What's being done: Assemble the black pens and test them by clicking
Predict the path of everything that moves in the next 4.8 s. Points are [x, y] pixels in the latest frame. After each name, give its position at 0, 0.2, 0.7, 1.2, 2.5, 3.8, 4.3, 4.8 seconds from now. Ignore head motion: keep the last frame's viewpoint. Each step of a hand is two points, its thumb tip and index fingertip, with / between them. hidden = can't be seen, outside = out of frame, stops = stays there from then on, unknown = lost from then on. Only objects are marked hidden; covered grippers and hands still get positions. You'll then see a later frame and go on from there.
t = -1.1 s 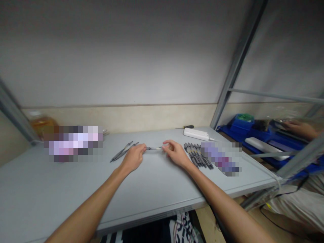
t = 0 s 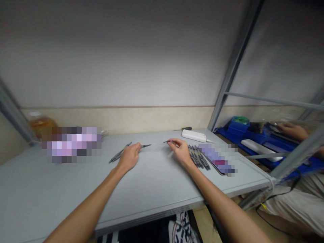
black click pen: [145, 146] [145, 146] [145, 146] [146, 146] [154, 149] stops
left hand: [139, 147]/[141, 152] [139, 148]/[141, 152] [140, 148]/[141, 152] [140, 147]/[141, 152] [145, 148]/[148, 150] [144, 148]/[147, 151] [145, 149]/[146, 153] [145, 149]/[146, 155]
right hand: [169, 142]/[168, 141] [169, 142]/[167, 141] [169, 142]/[168, 140] [168, 142]/[167, 141] [164, 143]/[165, 158] [162, 147]/[163, 152] [162, 148]/[163, 156] [160, 151]/[162, 156]

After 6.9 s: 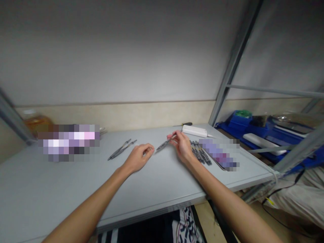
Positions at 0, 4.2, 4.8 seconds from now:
black click pen: [165, 144] [177, 142] [176, 142]
left hand: [154, 150]/[155, 153] [149, 167]/[147, 169] [135, 143]/[135, 142]
right hand: [176, 130]/[174, 134] [183, 122]/[185, 130] [182, 121]/[183, 129]

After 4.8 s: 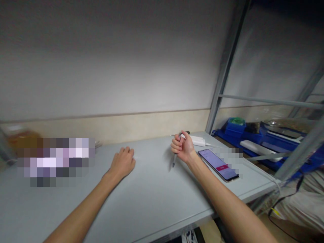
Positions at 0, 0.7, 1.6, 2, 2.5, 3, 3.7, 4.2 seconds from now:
black click pen: [176, 155] [178, 155] [182, 155] [182, 155] [183, 161] stops
black click pen: [125, 163] [128, 162] [124, 162] [124, 163] [154, 162] [154, 158] [157, 165] [156, 165]
left hand: [132, 157]/[132, 156] [128, 162]/[136, 158] [127, 159]/[126, 162] [128, 159]/[126, 161] [152, 162]/[154, 165] [146, 159]/[148, 160] [149, 165]/[152, 166] [150, 168]/[151, 173]
right hand: [180, 132]/[181, 140] [177, 152]/[176, 148] [180, 157]/[180, 151] [180, 156]/[181, 150] [157, 164]/[154, 162] [160, 161]/[160, 157] [161, 167]/[163, 170] [162, 163]/[162, 163]

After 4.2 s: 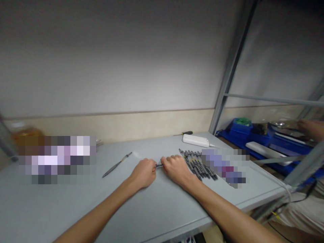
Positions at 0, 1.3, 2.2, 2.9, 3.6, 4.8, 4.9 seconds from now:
black click pen: [158, 165] [157, 160] [156, 155] [155, 154] [154, 148] stops
left hand: [152, 169]/[153, 173] [150, 159]/[151, 162] [147, 153]/[144, 157] [146, 151]/[143, 156] [141, 147]/[139, 154] stops
right hand: [164, 163]/[164, 164] [162, 163]/[163, 162] [164, 155]/[165, 161] [165, 152]/[167, 158] [176, 145]/[175, 142] [173, 146]/[173, 145] [173, 146]/[174, 144]

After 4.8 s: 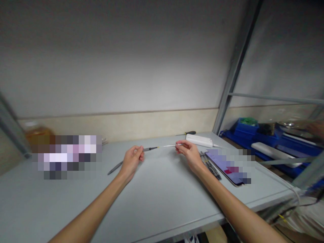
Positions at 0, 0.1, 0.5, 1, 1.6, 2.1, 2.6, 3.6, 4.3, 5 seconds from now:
black click pen: [156, 147] [156, 146] [157, 149] [158, 152] [158, 153] [158, 153] [159, 154] [159, 156] [159, 157] [178, 152]
left hand: [144, 146]/[143, 151] [145, 146]/[143, 152] [147, 147]/[145, 153] [149, 150]/[147, 155] [150, 151]/[147, 155] [149, 151]/[147, 155] [149, 152]/[147, 156] [150, 153]/[147, 158] [153, 158]/[153, 163] [158, 161]/[160, 157]
right hand: [175, 145]/[176, 144] [176, 145]/[176, 143] [173, 147]/[173, 145] [169, 151]/[169, 153] [170, 149]/[169, 155] [169, 149]/[171, 159] [169, 151]/[172, 160] [168, 155]/[169, 162] [167, 155]/[167, 160] [179, 136]/[176, 137]

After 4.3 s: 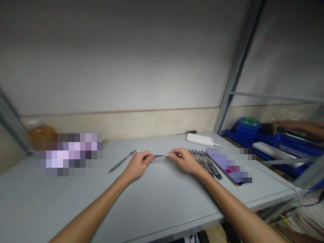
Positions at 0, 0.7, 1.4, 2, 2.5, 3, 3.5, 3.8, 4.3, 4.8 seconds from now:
black click pen: [160, 156] [179, 151] [179, 150] [181, 151] [180, 148] [185, 154] [188, 160] stops
black click pen: [123, 161] [123, 161] [123, 161] [123, 161] [124, 160] [127, 158] [160, 156] [162, 152] [162, 157] [159, 159]
left hand: [154, 157]/[154, 162] [159, 160]/[161, 156] [151, 157]/[152, 160] [149, 158]/[150, 160] [131, 156]/[132, 154] [129, 156]/[132, 155] [155, 158]/[159, 156] [151, 155]/[153, 156] [154, 161]/[157, 159] [150, 159]/[152, 161]
right hand: [169, 154]/[168, 159] [181, 135]/[178, 136] [179, 130]/[183, 137] [181, 130]/[184, 137] [176, 147]/[174, 148] [181, 150]/[182, 149] [164, 154]/[163, 158] [168, 147]/[169, 158] [163, 160]/[166, 166] [163, 160]/[165, 162]

